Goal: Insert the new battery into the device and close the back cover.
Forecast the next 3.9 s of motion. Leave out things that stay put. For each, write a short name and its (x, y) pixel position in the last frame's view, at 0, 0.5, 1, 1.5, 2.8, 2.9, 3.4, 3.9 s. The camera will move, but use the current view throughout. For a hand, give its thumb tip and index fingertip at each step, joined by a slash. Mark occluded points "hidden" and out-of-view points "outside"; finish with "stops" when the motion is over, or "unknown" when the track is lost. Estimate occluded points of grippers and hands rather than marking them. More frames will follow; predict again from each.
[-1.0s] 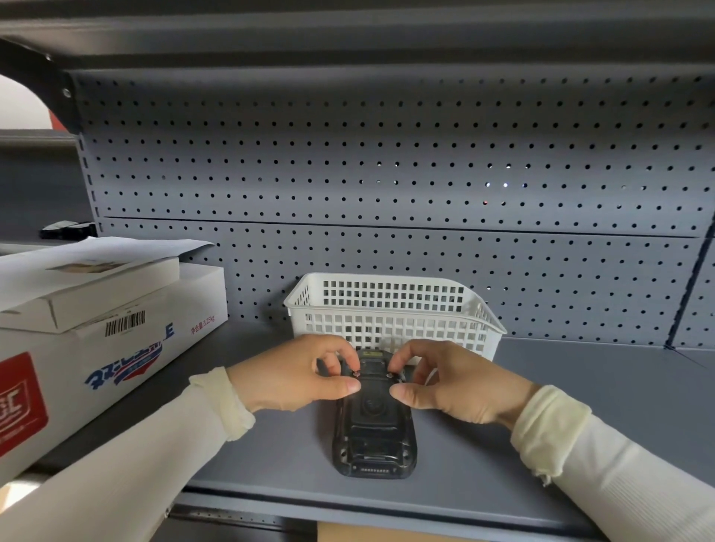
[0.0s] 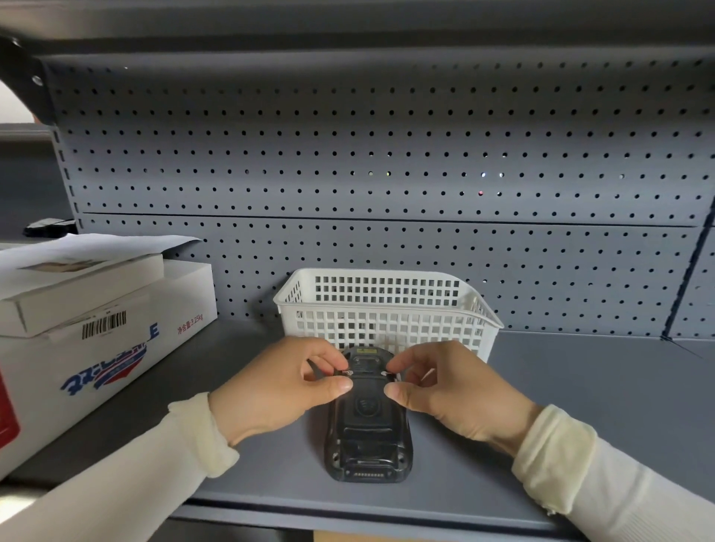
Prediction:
black handheld scanner with keypad: (369, 415) (368, 414) (369, 413) (369, 416) (368, 398) (372, 399) (391, 411) (387, 410)
left hand: (353, 377)/(354, 367) (351, 381)/(356, 370) (362, 365)/(355, 367) (432, 413)/(370, 393) (350, 347)/(373, 356) (351, 351)/(366, 364) (366, 362)/(360, 384) (360, 358)/(336, 386)
right hand: (380, 380)/(382, 365) (380, 381)/(381, 368) (394, 380)/(422, 410) (427, 392)/(406, 398) (391, 368)/(382, 377) (395, 369)/(388, 378) (399, 374)/(408, 390) (400, 372)/(410, 390)

